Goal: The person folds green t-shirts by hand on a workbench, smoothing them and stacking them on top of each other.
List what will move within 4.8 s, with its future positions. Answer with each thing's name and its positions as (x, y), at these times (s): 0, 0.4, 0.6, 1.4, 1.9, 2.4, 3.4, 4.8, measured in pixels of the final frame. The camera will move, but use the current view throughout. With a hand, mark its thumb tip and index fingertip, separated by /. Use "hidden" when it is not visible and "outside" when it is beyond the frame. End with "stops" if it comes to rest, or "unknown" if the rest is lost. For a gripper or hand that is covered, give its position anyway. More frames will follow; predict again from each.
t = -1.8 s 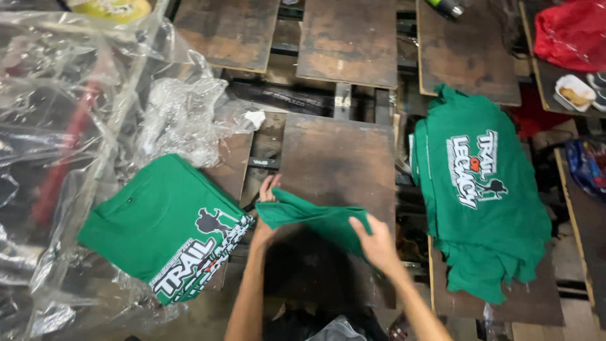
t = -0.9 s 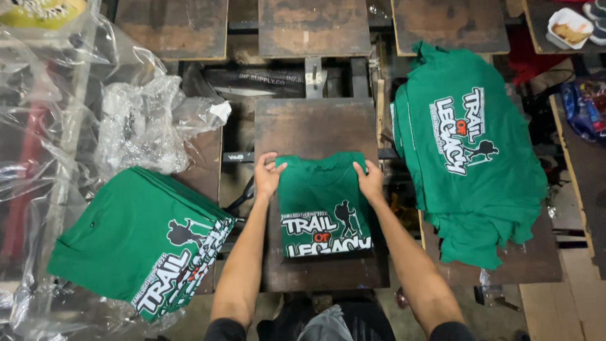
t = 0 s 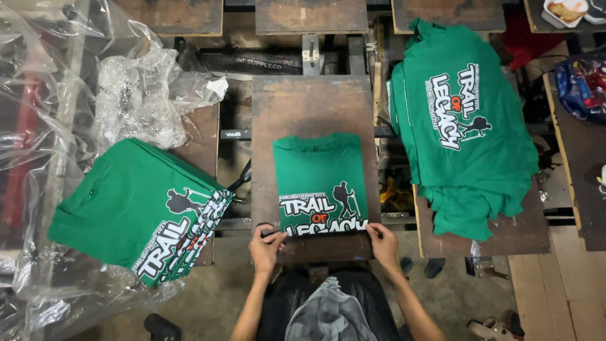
left hand: (286, 233)/(274, 229) (289, 233)/(267, 227) (290, 235)/(270, 229) (280, 161)/(274, 161) (277, 153)/(273, 152) (314, 182)/(296, 163) (313, 210)/(296, 191) (282, 156)/(271, 150)
right hand: (365, 225)/(367, 224) (364, 227)/(368, 227) (364, 228)/(367, 229) (360, 158)/(364, 157) (360, 147)/(360, 147) (324, 176)/(339, 154) (338, 205)/(352, 186) (350, 149)/(356, 147)

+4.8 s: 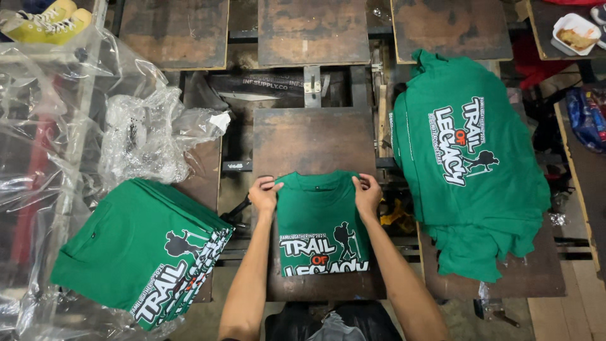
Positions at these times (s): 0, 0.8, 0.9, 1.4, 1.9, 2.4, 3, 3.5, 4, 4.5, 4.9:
left hand: (284, 182)/(272, 176) (285, 178)/(274, 168) (279, 177)/(267, 168) (313, 210)/(299, 190) (296, 228)/(278, 211) (298, 207)/(289, 191) (278, 180)/(274, 176) (280, 181)/(273, 176) (289, 193)/(277, 180) (315, 216)/(298, 191) (317, 200)/(304, 178)
right hand: (353, 177)/(359, 175) (357, 173)/(362, 168) (358, 171)/(367, 166) (334, 206)/(350, 186) (355, 229)/(369, 212) (351, 199)/(361, 187) (349, 179)/(357, 173) (356, 180)/(363, 173) (365, 177)/(365, 172) (336, 202)/(339, 187) (325, 192)/(339, 172)

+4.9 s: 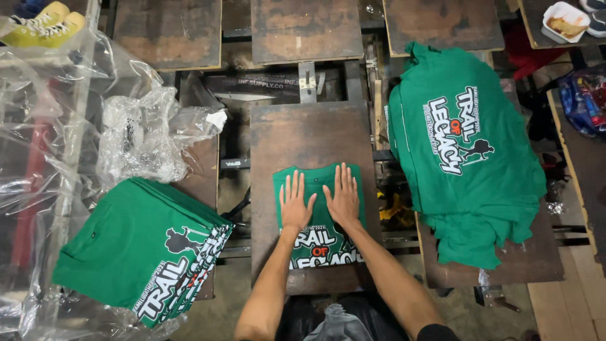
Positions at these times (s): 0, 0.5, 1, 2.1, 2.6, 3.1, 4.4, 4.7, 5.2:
green printed t-shirt: (320, 216) (321, 219) (323, 219) (230, 264) (144, 258) (144, 251) (127, 266) (127, 267) (130, 272)
left hand: (316, 195)/(303, 174) (287, 195)/(266, 188) (290, 194)/(280, 191) (176, 282)/(156, 277) (80, 275)/(66, 278) (75, 266)/(65, 271) (81, 252)/(42, 257) (84, 253)/(45, 257) (94, 254)/(57, 256)
right hand: (324, 187)/(337, 166) (348, 189)/(365, 176) (343, 187)/(357, 181) (241, 213)/(241, 190) (119, 207)/(123, 187) (128, 200)/(133, 178) (91, 243)/(86, 210) (91, 243)/(87, 212) (96, 239)/(94, 217)

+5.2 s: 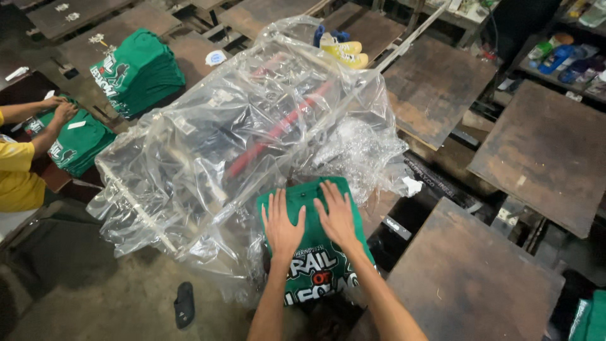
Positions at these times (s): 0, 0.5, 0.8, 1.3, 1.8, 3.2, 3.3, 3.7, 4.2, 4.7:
green printed t-shirt: (595, 320) (595, 320) (595, 320) (595, 320) (595, 320) outside outside outside outside outside
left hand: (304, 208)/(284, 190) (282, 192)/(257, 191) (283, 191)/(266, 195) (316, 255)/(300, 233) (326, 263)/(312, 239) outside outside outside outside outside
right hand: (314, 200)/(320, 184) (327, 178)/(341, 165) (328, 177)/(338, 171) (317, 254)/(321, 228) (330, 267)/(336, 242) outside outside outside outside outside

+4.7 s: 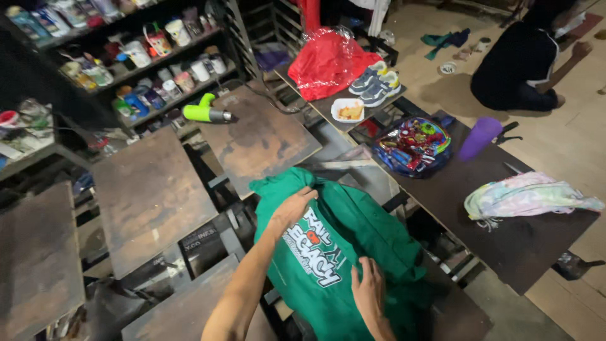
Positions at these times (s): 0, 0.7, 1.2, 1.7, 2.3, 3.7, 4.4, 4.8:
green printed t-shirt: (317, 248) outside outside outside outside outside outside outside
left hand: (306, 206)/(318, 199) (238, 278)/(246, 267) outside outside outside outside outside outside
right hand: (353, 266)/(358, 261) outside outside outside outside outside (159, 330)/(148, 326) (150, 284)/(148, 285)

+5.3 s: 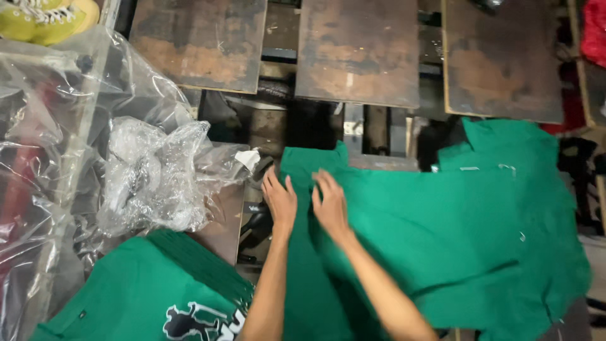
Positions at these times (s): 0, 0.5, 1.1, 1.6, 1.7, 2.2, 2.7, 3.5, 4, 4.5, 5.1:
green printed t-shirt: (393, 244) (387, 259) (388, 262) (390, 262) (391, 259) (391, 261) (381, 254) (385, 258) (399, 259) (400, 268) (409, 269)
left hand: (287, 177)/(273, 166) outside outside outside outside outside (271, 334)/(266, 335) outside/(431, 325) outside/(451, 338) outside outside
right hand: (315, 188)/(313, 176) outside outside outside outside outside outside (469, 325)/(455, 312) (508, 312)/(498, 317) outside outside

